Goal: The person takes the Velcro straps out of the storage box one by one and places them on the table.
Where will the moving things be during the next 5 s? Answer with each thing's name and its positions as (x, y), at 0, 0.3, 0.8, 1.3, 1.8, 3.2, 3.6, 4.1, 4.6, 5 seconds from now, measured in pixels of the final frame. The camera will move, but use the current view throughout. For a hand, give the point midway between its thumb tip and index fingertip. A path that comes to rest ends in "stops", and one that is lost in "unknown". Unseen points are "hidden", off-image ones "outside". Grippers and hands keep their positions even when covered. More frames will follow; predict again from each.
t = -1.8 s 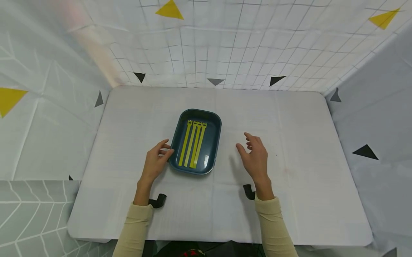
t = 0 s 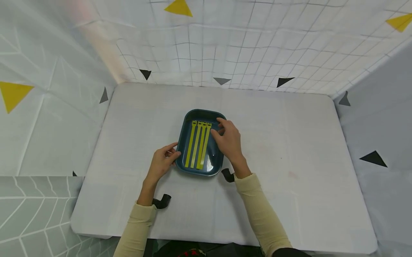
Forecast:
right hand: (218, 124) (216, 123) (211, 119) (210, 122) (203, 123) (196, 125) (196, 123) (198, 120) stops

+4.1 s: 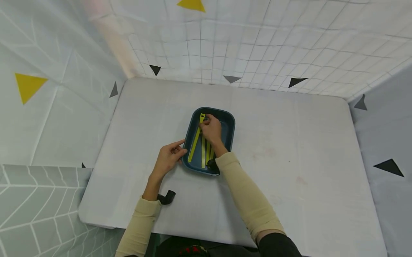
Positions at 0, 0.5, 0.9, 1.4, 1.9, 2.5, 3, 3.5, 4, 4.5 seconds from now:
yellow Velcro strap: (196, 138) (197, 139) (198, 138) (198, 136) (202, 136) (211, 137) (218, 140) (226, 144) (235, 147) (240, 152)
right hand: (206, 118) (207, 121) (208, 121) (209, 118) (213, 119) (223, 119) (230, 121) (238, 124) (246, 127) (250, 131)

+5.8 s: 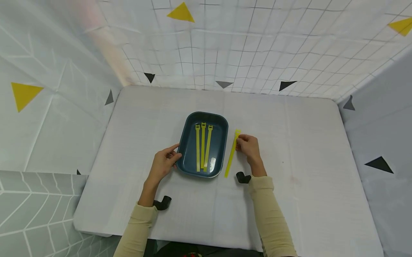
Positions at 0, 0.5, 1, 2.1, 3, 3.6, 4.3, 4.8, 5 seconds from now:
right hand: (242, 137) (244, 136) (245, 133) (236, 127) (227, 127) (217, 126) (210, 125) (203, 126) (202, 128)

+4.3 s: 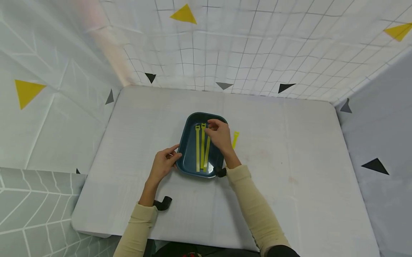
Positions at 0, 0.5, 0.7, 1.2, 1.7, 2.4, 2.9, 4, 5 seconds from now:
right hand: (210, 125) (204, 127) (202, 128) (201, 130) (202, 130) (203, 130) (202, 129) (200, 128) (202, 125)

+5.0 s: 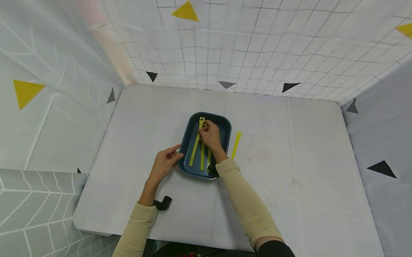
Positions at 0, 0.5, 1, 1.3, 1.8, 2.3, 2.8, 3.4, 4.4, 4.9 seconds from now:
yellow Velcro strap: (196, 141) (196, 140) (196, 141) (196, 142) (196, 141) (197, 140) (202, 139) (210, 140) (222, 144) (228, 147)
right hand: (204, 125) (205, 124) (204, 127) (204, 127) (204, 126) (206, 124) (211, 123) (218, 124) (231, 127) (237, 131)

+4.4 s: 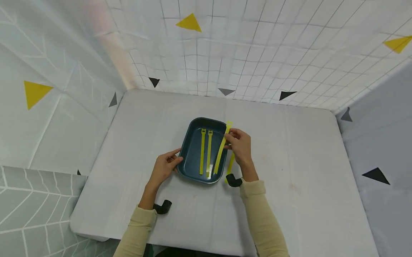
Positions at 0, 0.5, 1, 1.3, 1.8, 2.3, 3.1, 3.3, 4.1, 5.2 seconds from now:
yellow Velcro strap: (221, 148) (227, 151) (234, 155) (236, 158) (239, 161) stops
right hand: (230, 132) (236, 135) (243, 140) (245, 143) (248, 146) (247, 147) (250, 148) (250, 148) (248, 143) (238, 138)

